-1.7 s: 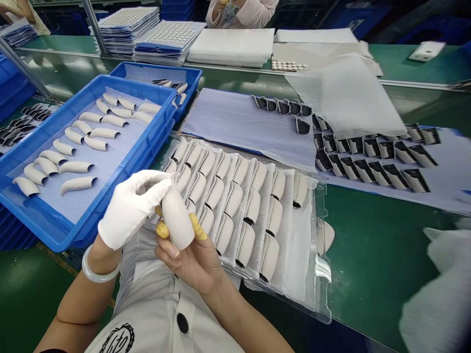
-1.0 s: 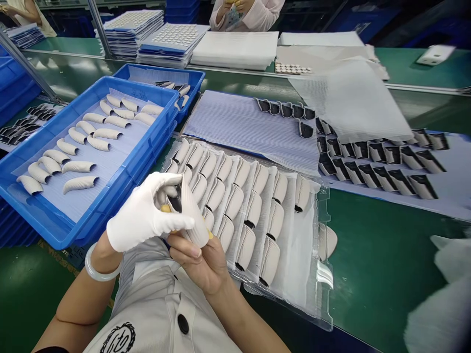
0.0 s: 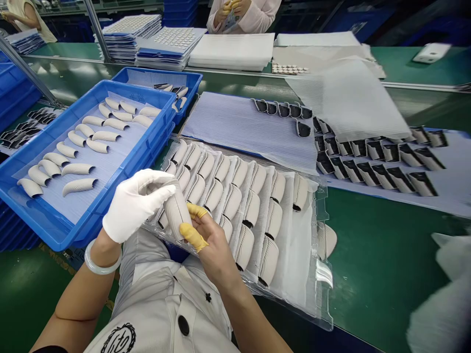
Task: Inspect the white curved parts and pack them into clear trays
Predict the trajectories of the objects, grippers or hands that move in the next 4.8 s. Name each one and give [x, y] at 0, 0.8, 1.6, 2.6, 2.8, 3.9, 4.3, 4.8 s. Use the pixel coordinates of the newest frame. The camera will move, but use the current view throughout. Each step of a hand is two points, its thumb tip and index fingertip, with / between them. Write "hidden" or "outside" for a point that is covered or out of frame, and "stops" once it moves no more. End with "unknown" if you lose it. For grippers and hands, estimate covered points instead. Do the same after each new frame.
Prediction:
white curved part: [177, 209] [209, 211] [319, 226] [292, 210] [290, 212] [303, 229] [300, 227] [303, 221]
left hand: [174, 186]/[171, 180] [206, 184]/[194, 194] [328, 206]/[312, 210] [293, 190]/[283, 192] [292, 192]/[282, 193] [314, 211]/[300, 213] [302, 204]/[301, 204] [217, 147]/[214, 147]
right hand: [179, 222]/[177, 206] [243, 220]/[228, 224] [334, 257]/[333, 249] [300, 288]/[289, 288] [293, 287]/[285, 293] [351, 330]/[336, 323] [380, 324]/[379, 316] [300, 233]/[291, 230]

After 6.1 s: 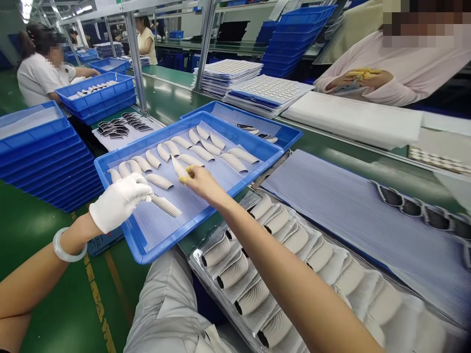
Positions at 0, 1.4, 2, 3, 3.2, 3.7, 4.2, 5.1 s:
white curved part: [166, 205] [300, 317] [311, 321] [309, 311] [306, 312] [299, 305] [269, 299] [294, 306]
white curved part: [180, 169] [348, 351] [348, 329] hidden hidden [329, 339] [297, 314] [334, 315]
left hand: [150, 194]/[155, 199] [299, 270]/[285, 238] [303, 258]/[281, 237] [298, 254]/[285, 248] [307, 260]/[292, 260] [307, 259]/[287, 256] [304, 277]/[290, 275] [306, 259]/[291, 253]
right hand: [181, 181]/[181, 178] outside/[296, 303] outside/[300, 339] [308, 321]/[290, 322] [301, 317]/[283, 318] [297, 311]/[270, 312] [273, 315]/[256, 274] [331, 351]/[277, 299]

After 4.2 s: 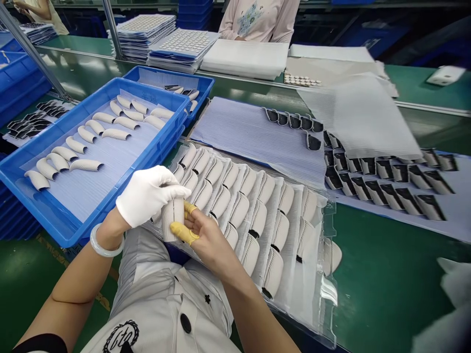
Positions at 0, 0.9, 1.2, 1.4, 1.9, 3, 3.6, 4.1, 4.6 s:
white curved part: [171, 216] [176, 210] [179, 204] [175, 216] [183, 209] [187, 212] [200, 214] [235, 221] [257, 232]
white curved part: [179, 215] [186, 202] [189, 197] [185, 203] hidden hidden [208, 213] [242, 220] [264, 233]
left hand: [187, 189]/[180, 192] [174, 174]/[175, 176] [189, 209]/[182, 173] [170, 176]/[175, 181] [191, 205]/[183, 176] [183, 177]/[182, 174] [209, 190]/[202, 179] [236, 191]/[218, 198] [262, 203]/[251, 203]
right hand: [166, 224]/[166, 204] [186, 224]/[170, 212] [190, 219]/[175, 212] [192, 223]/[172, 223] [196, 216]/[174, 224] [201, 213]/[174, 218] [207, 224]/[197, 210] [285, 242]/[262, 239] [264, 248]/[268, 251]

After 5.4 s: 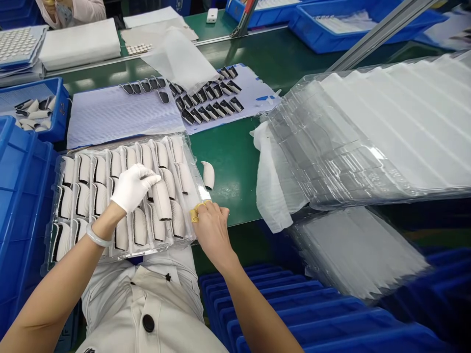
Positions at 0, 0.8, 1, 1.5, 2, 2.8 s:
white curved part: [161, 198] [194, 213] [192, 211] [191, 207] [193, 212] [193, 212]
white curved part: [166, 197] [199, 211] stops
white foam sheet: [270, 179] [270, 179] [270, 179] [270, 179] [270, 179] [277, 166]
left hand: [158, 177]/[156, 181] [189, 194]/[188, 196] [186, 195]/[189, 195] [181, 194]/[185, 195] [170, 191]/[181, 191] [176, 189]/[179, 187]
right hand: [199, 209]/[195, 217] [221, 205]/[218, 207] [201, 220]/[196, 216] [196, 220]/[193, 225] [244, 198]/[257, 190] [262, 181]/[267, 179]

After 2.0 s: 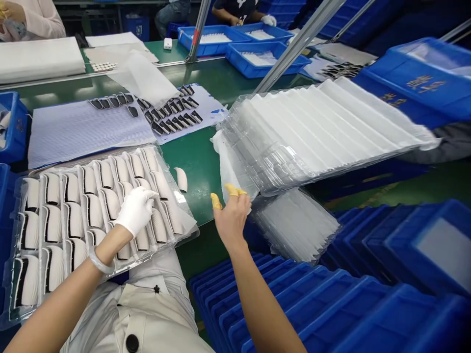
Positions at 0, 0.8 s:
right hand: [212, 195]/[221, 187] [224, 179]/[228, 177]

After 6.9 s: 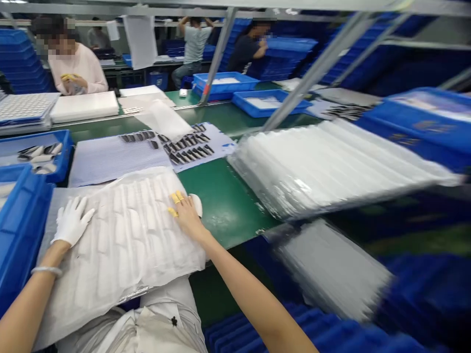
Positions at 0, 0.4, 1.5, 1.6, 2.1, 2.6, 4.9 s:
white foam sheet: [125, 240] [134, 225] stops
clear plastic tray with white liner: [335, 162] [349, 161] [362, 150] [363, 148] [379, 160] [353, 188] hidden
right hand: [173, 207]/[174, 196] [295, 192]/[307, 184] [350, 176]/[355, 174] [366, 175]/[365, 171] [420, 210]/[416, 208] [361, 254]/[369, 243] unknown

